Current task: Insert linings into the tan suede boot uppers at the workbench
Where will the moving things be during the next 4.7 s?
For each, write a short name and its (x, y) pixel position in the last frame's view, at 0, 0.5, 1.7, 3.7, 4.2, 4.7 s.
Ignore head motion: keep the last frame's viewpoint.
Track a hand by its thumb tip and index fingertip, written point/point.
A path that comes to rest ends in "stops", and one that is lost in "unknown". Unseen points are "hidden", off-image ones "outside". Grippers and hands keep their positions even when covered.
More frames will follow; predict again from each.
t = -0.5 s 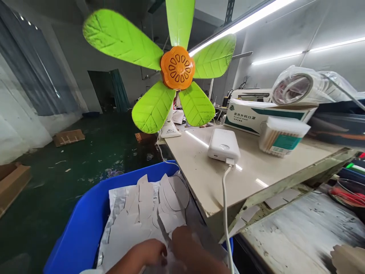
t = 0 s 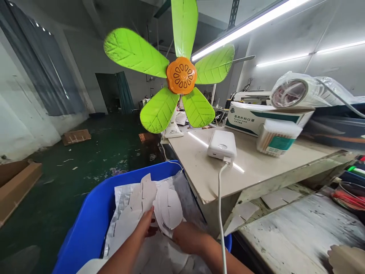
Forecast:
bunch of white slit lining pieces: (168, 209) (159, 206) (161, 219) (161, 219) (156, 211) (176, 205)
left hand: (153, 205)/(155, 212) (154, 216)/(152, 206) outside/(179, 251) unknown

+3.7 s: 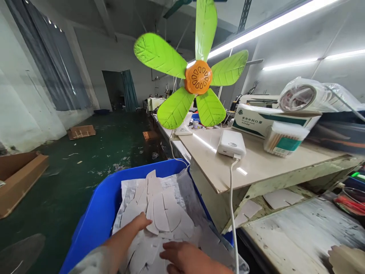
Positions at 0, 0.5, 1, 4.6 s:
bunch of white slit lining pieces: (165, 212) (162, 204) (183, 198) hidden
right hand: (169, 273)/(157, 260) (176, 231)/(171, 205) (191, 214)/(188, 200) (145, 251)/(145, 250)

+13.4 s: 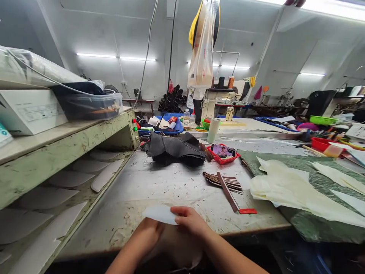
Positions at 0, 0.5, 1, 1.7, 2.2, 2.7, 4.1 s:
tan suede boot upper with cream inside: (177, 247) (177, 247) (177, 247) (177, 247) (177, 247) (177, 247) (184, 249)
pale blue-white toe lining: (161, 215) (168, 229) (167, 228) (168, 220) (168, 229) (173, 226) (179, 220)
left hand: (163, 220)/(167, 216) (155, 228)/(160, 222) (155, 228)/(160, 222) (149, 223)/(159, 218) (154, 231)/(159, 219) (162, 236)/(168, 219) (174, 261)/(181, 226)
right hand: (172, 223)/(168, 210) (183, 229)/(175, 214) (183, 225)/(174, 211) (185, 221)/(179, 205) (184, 228)/(175, 212) (184, 227)/(174, 213) (186, 236)/(178, 221)

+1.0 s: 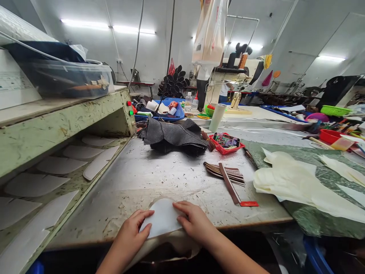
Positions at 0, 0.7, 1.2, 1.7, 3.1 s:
tan suede boot upper with cream inside: (168, 243) (168, 243) (168, 243) (168, 243) (180, 247)
pale blue-white toe lining: (163, 218) (165, 211) (165, 219) (170, 216) (176, 210)
left hand: (149, 222)/(155, 214) (143, 219)/(154, 211) (148, 225)/(155, 211) (157, 230)/(165, 211) (169, 252)/(178, 218)
right hand: (180, 219)/(170, 204) (182, 216)/(177, 198) (181, 222)/(171, 205) (181, 220)/(171, 205) (183, 230)/(174, 214)

